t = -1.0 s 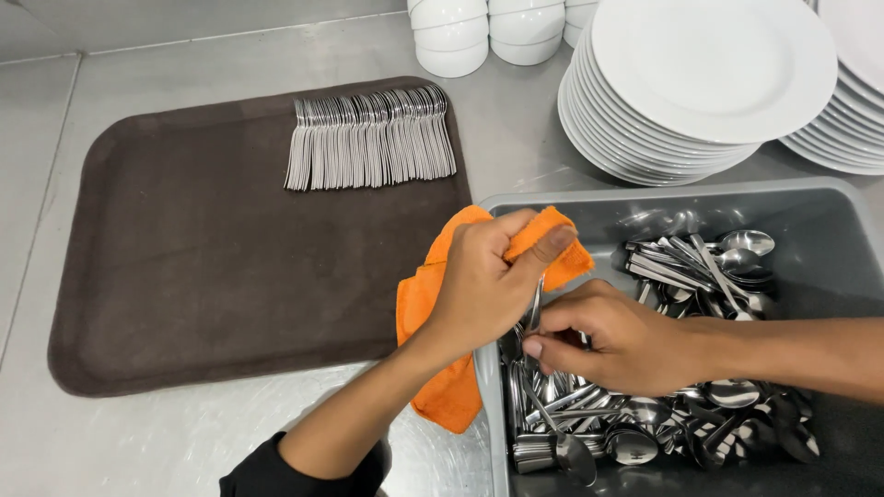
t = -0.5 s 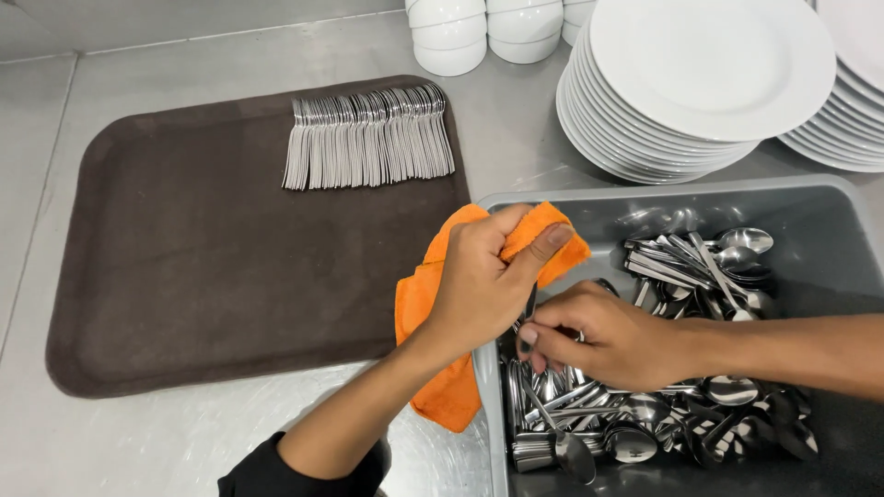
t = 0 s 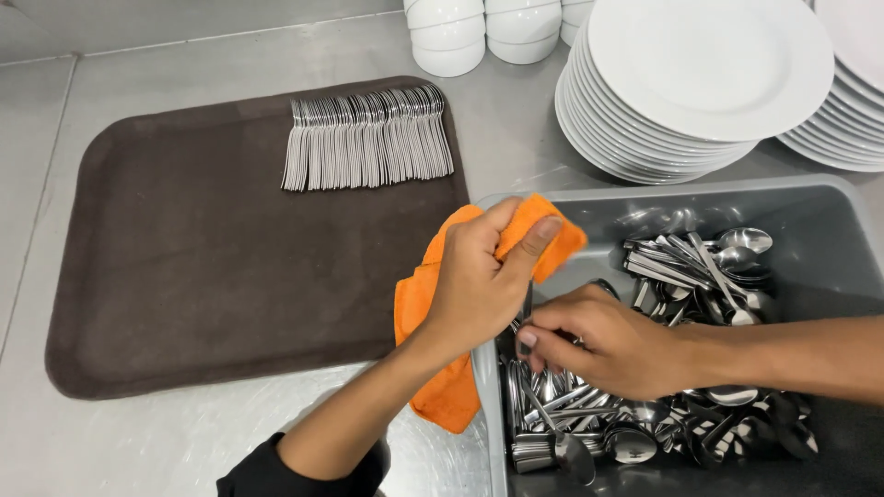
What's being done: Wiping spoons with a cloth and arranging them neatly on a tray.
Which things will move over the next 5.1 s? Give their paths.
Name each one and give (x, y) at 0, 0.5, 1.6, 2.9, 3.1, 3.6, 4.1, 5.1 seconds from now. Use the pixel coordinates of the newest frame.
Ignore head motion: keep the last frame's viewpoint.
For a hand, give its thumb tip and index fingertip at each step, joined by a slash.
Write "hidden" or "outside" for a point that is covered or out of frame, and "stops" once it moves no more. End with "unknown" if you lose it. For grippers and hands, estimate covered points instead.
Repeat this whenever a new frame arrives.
orange cloth: (522, 229) (508, 237) (491, 233) (515, 234) (523, 239) (518, 239) (516, 238) (529, 246)
metal spoon: (528, 294) (521, 285) (538, 231) (540, 264) (580, 196) (567, 204) (562, 184) (617, 171)
left hand: (545, 216)/(535, 256) (503, 187)/(527, 234) (481, 176)/(491, 210) (555, 219)/(541, 258) (580, 228)/(559, 270) (576, 226)/(548, 273) (569, 218)/(537, 276) (571, 234)/(531, 273)
right hand: (519, 335)/(539, 370) (523, 323)/(547, 356) (557, 290)/(588, 325) (522, 308)/(531, 339) (542, 275)/(546, 311) (527, 282)/(538, 324) (547, 262)/(556, 305) (604, 185)/(598, 209)

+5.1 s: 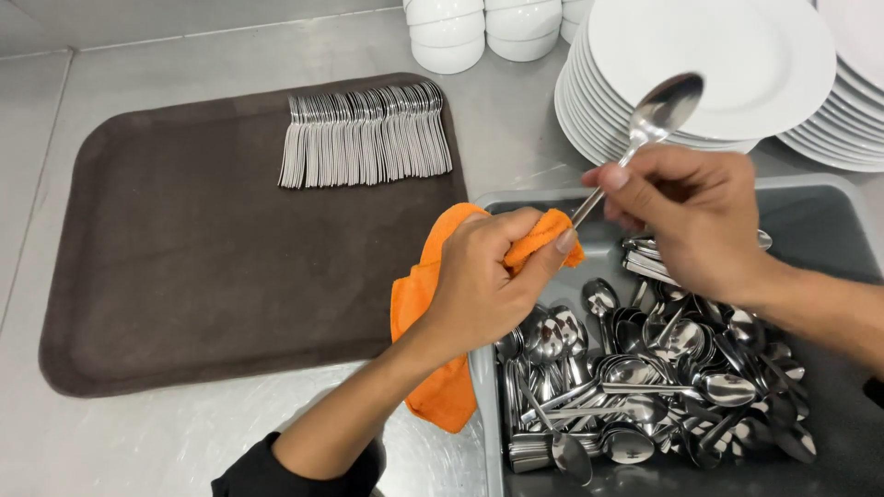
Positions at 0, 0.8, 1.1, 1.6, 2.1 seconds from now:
orange cloth: (529, 243) (524, 242) (524, 241) stops
metal spoon: (619, 167) (591, 201) (608, 170) (685, 115) (625, 159)
left hand: (572, 231)/(531, 270) (568, 230)/(523, 265) (564, 226)/(510, 264) (545, 212)/(496, 257) (559, 221)/(530, 258)
right hand: (606, 181)/(600, 205) (578, 216)/(566, 225) (598, 179)/(575, 188) (661, 133)/(618, 159) (605, 179)/(577, 188)

